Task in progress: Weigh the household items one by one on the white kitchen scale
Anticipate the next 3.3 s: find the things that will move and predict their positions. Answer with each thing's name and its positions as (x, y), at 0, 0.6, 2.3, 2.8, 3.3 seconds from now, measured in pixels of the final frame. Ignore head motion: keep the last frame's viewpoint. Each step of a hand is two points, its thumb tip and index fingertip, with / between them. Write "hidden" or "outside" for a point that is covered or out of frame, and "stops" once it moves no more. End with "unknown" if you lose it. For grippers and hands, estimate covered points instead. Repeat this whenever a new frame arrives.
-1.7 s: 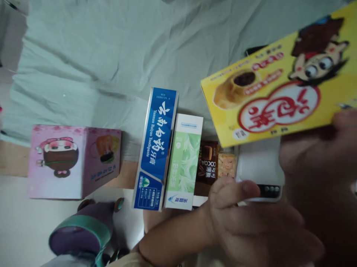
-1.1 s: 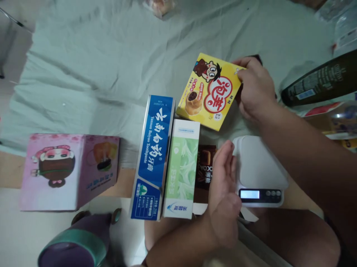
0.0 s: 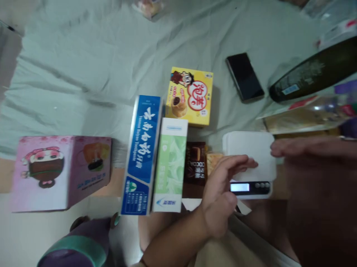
white Super Meal box: hidden outside hidden hidden (274, 157)
left hand: (232, 196)/(244, 160) outside unknown
right hand: (316, 145)/(291, 145) outside unknown

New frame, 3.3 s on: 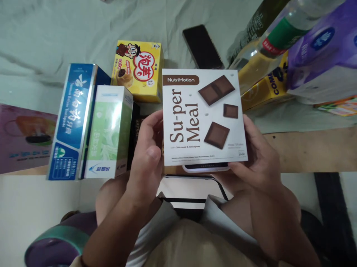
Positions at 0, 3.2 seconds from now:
white Super Meal box: (204, 116) (124, 36)
right hand: (223, 161)/(243, 116) (148, 57)/(158, 37)

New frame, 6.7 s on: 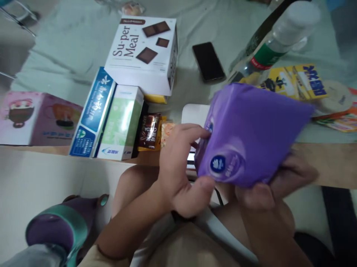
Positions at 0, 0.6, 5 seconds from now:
purple tissue pack: (254, 135) (96, 102) (96, 102)
left hand: (221, 183)/(219, 141) (163, 141)/(169, 117) unknown
right hand: (272, 165)/(271, 145) (270, 147)/(262, 133) (285, 147)/(292, 133)

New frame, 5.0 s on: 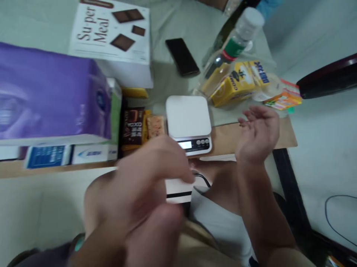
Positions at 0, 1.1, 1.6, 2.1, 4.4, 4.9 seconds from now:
yellow COME ON box: (241, 82) (260, 89) (267, 95) (210, 96) (205, 96) (216, 119)
right hand: (252, 120)/(254, 110) (277, 94)/(272, 89) (306, 109)/(280, 96) (258, 119)/(243, 100) (244, 113)/(227, 102) (260, 121)/(203, 100)

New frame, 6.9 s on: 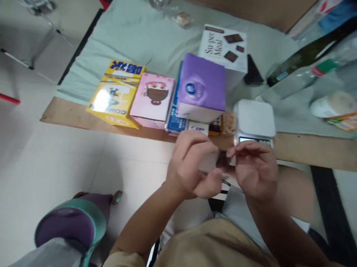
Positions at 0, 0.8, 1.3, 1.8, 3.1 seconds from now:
round Dove jar: (332, 105) (321, 101) (341, 104) (322, 101) (297, 103)
left hand: (241, 178)/(233, 154) (332, 83)/(327, 81) unknown

